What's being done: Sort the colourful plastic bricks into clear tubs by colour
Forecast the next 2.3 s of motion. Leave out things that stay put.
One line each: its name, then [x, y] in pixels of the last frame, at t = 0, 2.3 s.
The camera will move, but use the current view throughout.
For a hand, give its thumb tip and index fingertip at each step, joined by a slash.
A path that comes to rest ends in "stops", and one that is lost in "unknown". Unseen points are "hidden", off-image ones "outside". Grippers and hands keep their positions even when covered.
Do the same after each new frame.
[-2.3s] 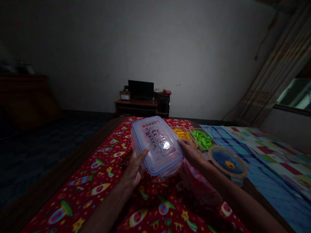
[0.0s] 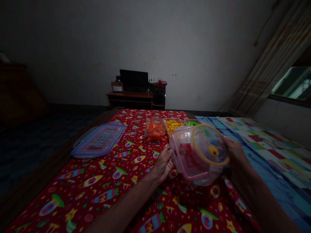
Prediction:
clear lid with pink rim: [190, 153] [97, 137]
round lid with yellow rim: [210, 145] [100, 138]
left hand: [177, 150]/[175, 146] [111, 145]/[111, 140]
right hand: [222, 136]/[215, 138] [165, 130]/[166, 135]

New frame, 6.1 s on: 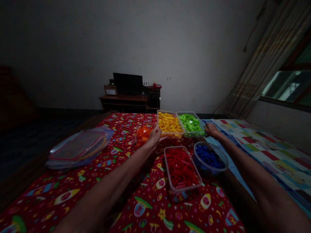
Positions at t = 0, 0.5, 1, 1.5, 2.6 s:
clear rectangular tub for yellow bricks: [170, 124] [106, 160] [73, 203] [103, 189] [84, 192]
clear rectangular tub for green bricks: hidden [165, 142] [137, 168] [138, 167] [138, 164]
bunch of yellow bricks: [170, 124] [106, 160] [80, 204] [103, 195] [85, 199]
bunch of green bricks: hidden [163, 142] [134, 171] [136, 172] [138, 189]
left hand: [163, 129]/[163, 123] [79, 171]/[87, 154] [78, 216]/[79, 187] [122, 206]/[106, 194] [110, 216]/[115, 199]

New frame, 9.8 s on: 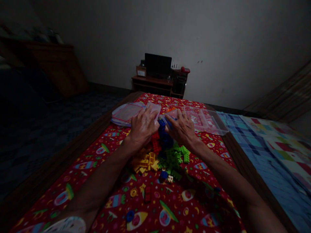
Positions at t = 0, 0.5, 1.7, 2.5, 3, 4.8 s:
clear rectangular tub for red bricks: [150, 120] [147, 114] [145, 110] [147, 101] [149, 98] hidden
round clear tub: [172, 123] [168, 118] [173, 112] [178, 109] [183, 110] [234, 141]
left hand: [156, 121]/[159, 114] [153, 118]/[156, 108] [153, 119]/[156, 104] [153, 114]/[158, 97] [155, 112]/[159, 94] unknown
right hand: [167, 126]/[166, 115] [166, 127]/[162, 114] [172, 125]/[168, 110] [181, 118]/[180, 102] [184, 117]/[185, 99] [252, 141]/[248, 138]

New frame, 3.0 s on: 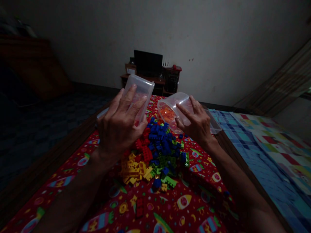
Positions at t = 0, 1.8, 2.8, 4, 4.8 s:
clear rectangular tub for red bricks: [137, 101] hidden [206, 148] [203, 142] [203, 142]
round clear tub: [175, 112] [227, 141] stops
right hand: [177, 120]/[176, 101] [244, 140]/[240, 137] [222, 164]/[212, 161] [221, 149]/[214, 142] [230, 200]/[220, 184]

